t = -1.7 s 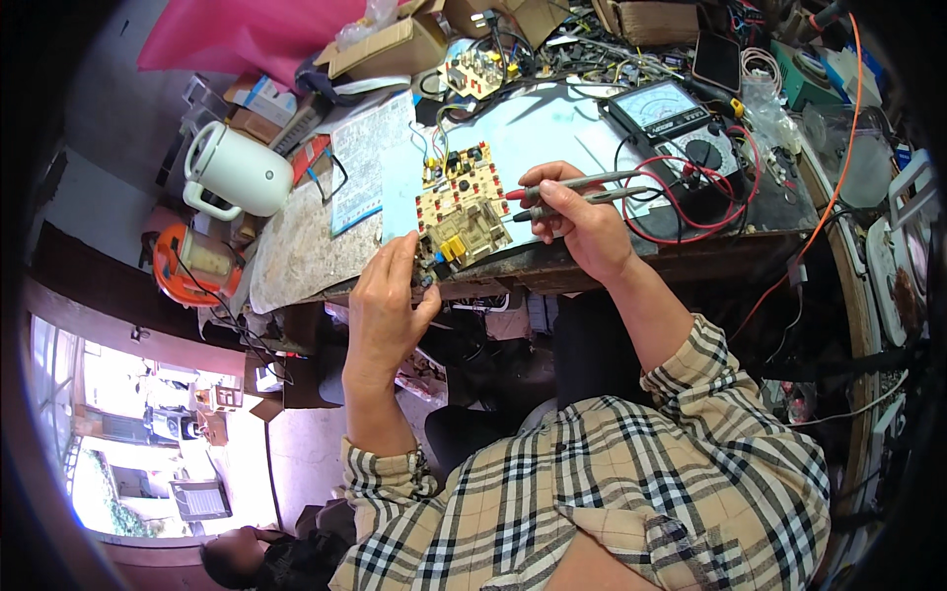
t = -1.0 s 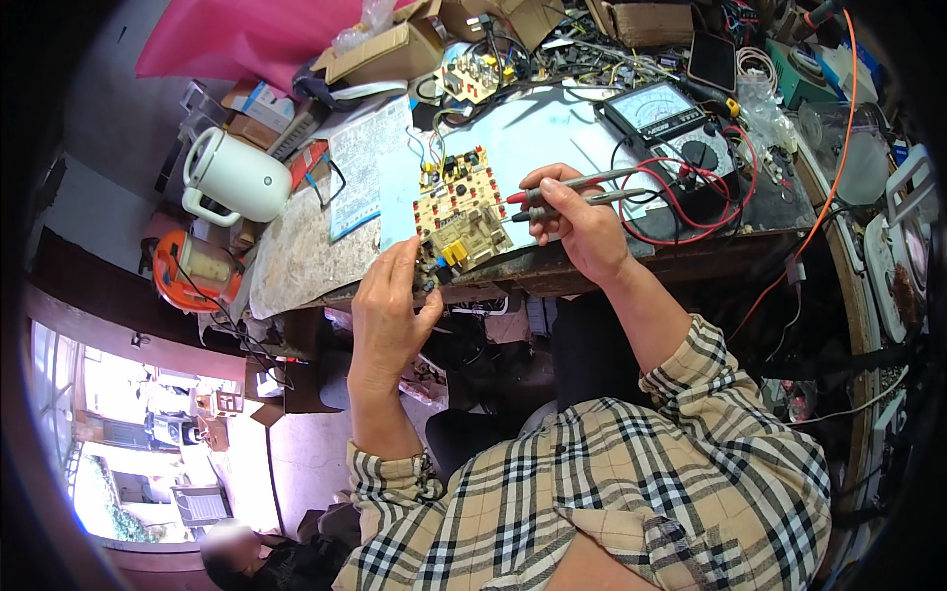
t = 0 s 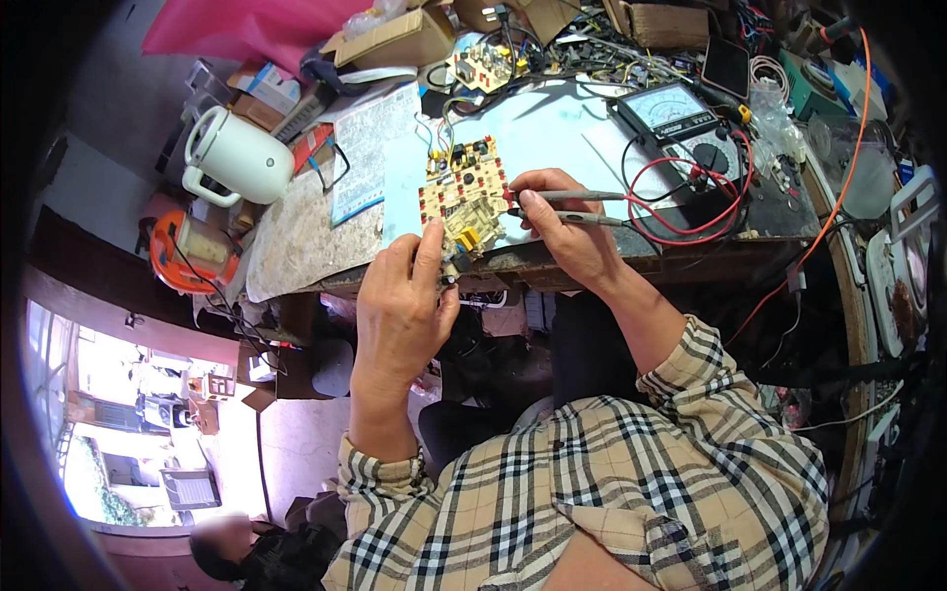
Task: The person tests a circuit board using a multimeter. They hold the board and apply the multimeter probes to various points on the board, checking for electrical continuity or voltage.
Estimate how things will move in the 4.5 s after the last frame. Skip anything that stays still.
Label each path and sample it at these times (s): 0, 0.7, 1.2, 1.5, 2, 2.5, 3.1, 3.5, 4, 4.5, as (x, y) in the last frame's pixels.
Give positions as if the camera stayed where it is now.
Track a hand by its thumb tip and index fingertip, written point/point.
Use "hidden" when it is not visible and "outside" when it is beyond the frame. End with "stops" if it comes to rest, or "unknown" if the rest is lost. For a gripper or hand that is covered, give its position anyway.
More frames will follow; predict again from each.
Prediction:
small circuit board with green back: (466, 233) (488, 225) (487, 224) (478, 228) (466, 239) stops
pair of red and black multimeter probes: (570, 207) (556, 221) (559, 221) (569, 207) (563, 206) stops
left hand: (442, 290)/(437, 224) (471, 287)/(480, 211) (472, 283)/(473, 209) (462, 286)/(450, 214) (450, 296)/(429, 225) (445, 295)/(426, 230) stops

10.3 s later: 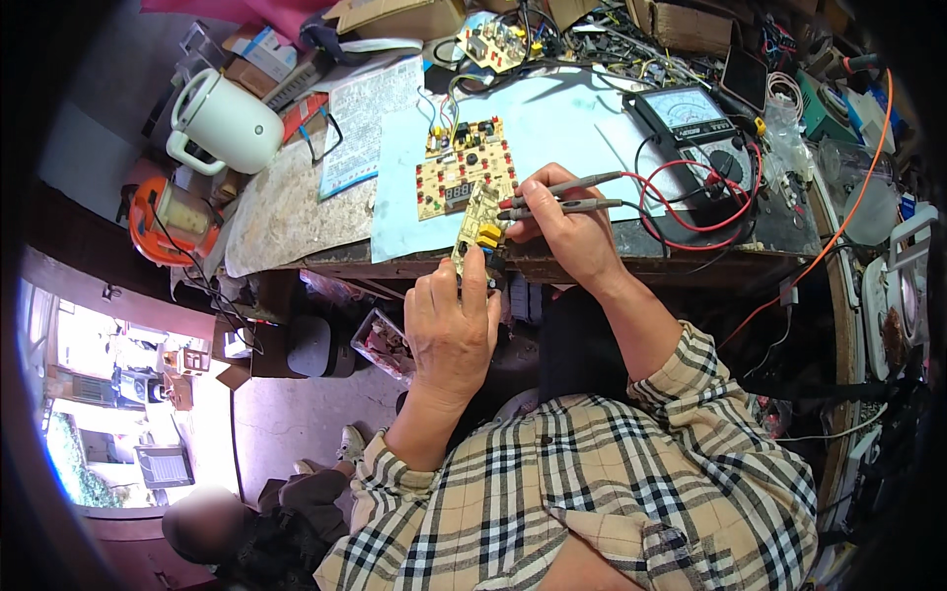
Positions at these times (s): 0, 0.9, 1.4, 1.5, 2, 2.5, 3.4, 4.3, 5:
pair of red and black multimeter probes: (564, 197) (570, 196) (561, 205) (559, 205) (564, 197) (566, 202) (559, 211) (557, 219) (556, 219)
left hand: (488, 299)/(475, 248) (474, 292)/(457, 242) (474, 293)/(454, 243) (476, 293)/(456, 243) (480, 292)/(455, 243) (468, 284)/(425, 242) (463, 283)/(413, 238) stops
right hand: (528, 182)/(522, 201) (531, 181)/(525, 196) (524, 191)/(520, 207) (524, 191)/(521, 209) (527, 185)/(522, 204) (528, 188)/(523, 204) (521, 202)/(515, 214) (518, 210)/(505, 213) (516, 213)/(504, 220)

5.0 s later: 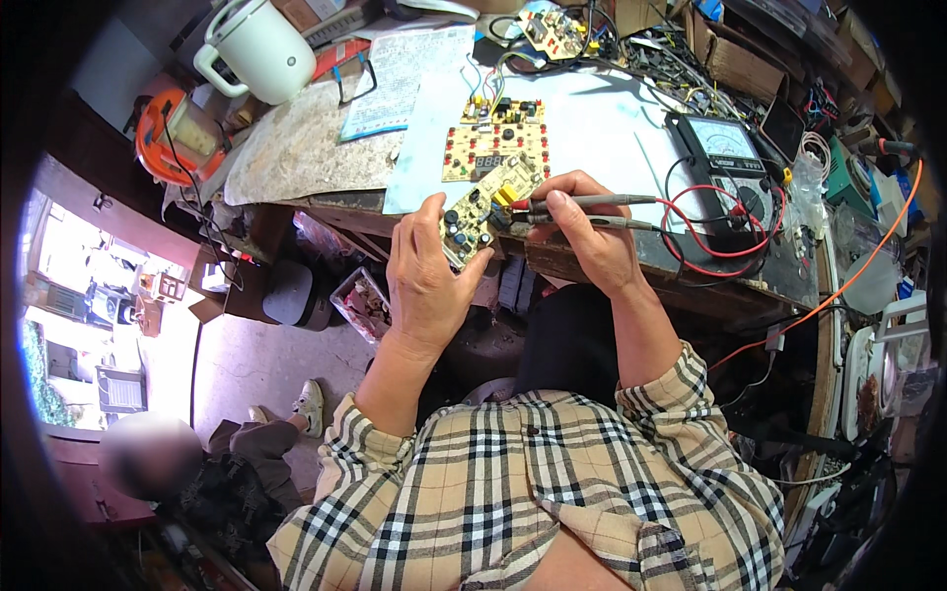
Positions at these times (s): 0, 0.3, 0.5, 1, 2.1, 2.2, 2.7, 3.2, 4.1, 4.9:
small circuit board with green back: (488, 205) (490, 205) (489, 205) (495, 200) (508, 196) (509, 196) (505, 197) (496, 198) (501, 194) hidden
pair of red and black multimeter probes: (587, 210) (587, 209) (588, 210) (578, 195) (588, 202) (588, 202) (621, 186) (639, 176) (628, 172) (621, 189)
left hand: (480, 255)/(440, 194) (481, 256)/(442, 195) (481, 256)/(443, 196) (484, 256)/(465, 202) (489, 260)/(478, 210) (489, 260)/(477, 209) (485, 255)/(462, 205) (494, 243)/(452, 198) (466, 196)/(504, 217) unknown
right hand: (552, 194)/(535, 199) (552, 193)/(535, 198) (554, 190)/(538, 194) (541, 175)/(529, 176) (562, 177)/(545, 191) (562, 177)/(545, 191) (606, 157)/(585, 165) (642, 154)/(624, 153) (616, 160)/(606, 140) (606, 170)/(590, 160)

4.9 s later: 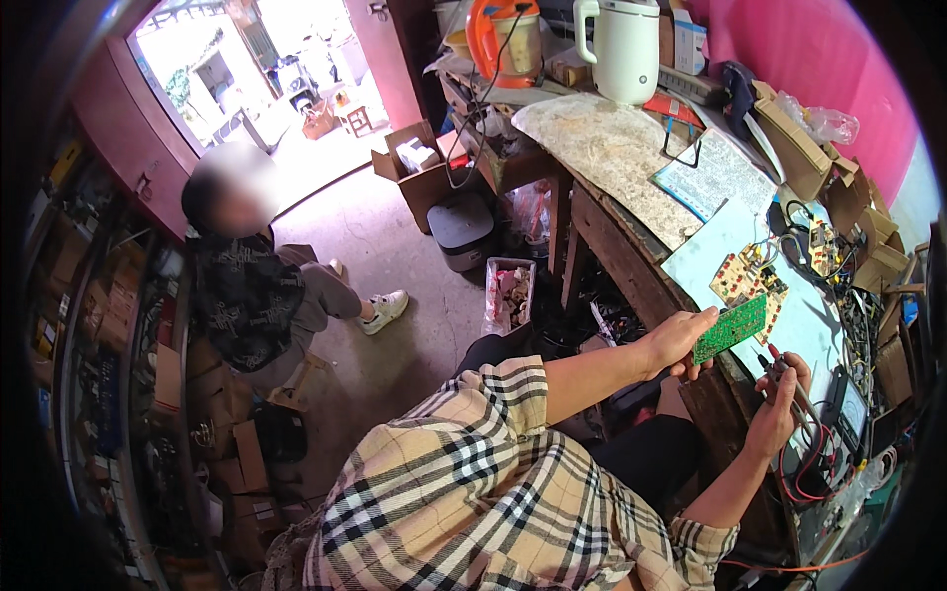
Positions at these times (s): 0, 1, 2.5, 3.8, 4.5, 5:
pair of red and black multimeter probes: (789, 389) (780, 392) (721, 413) (718, 421) (787, 369) (786, 375)
right hand: (793, 369)/(787, 355) (769, 373)/(777, 363) (710, 381)/(721, 369) (713, 388)/(723, 370) (780, 340)/(771, 339) (783, 348)/(775, 344)

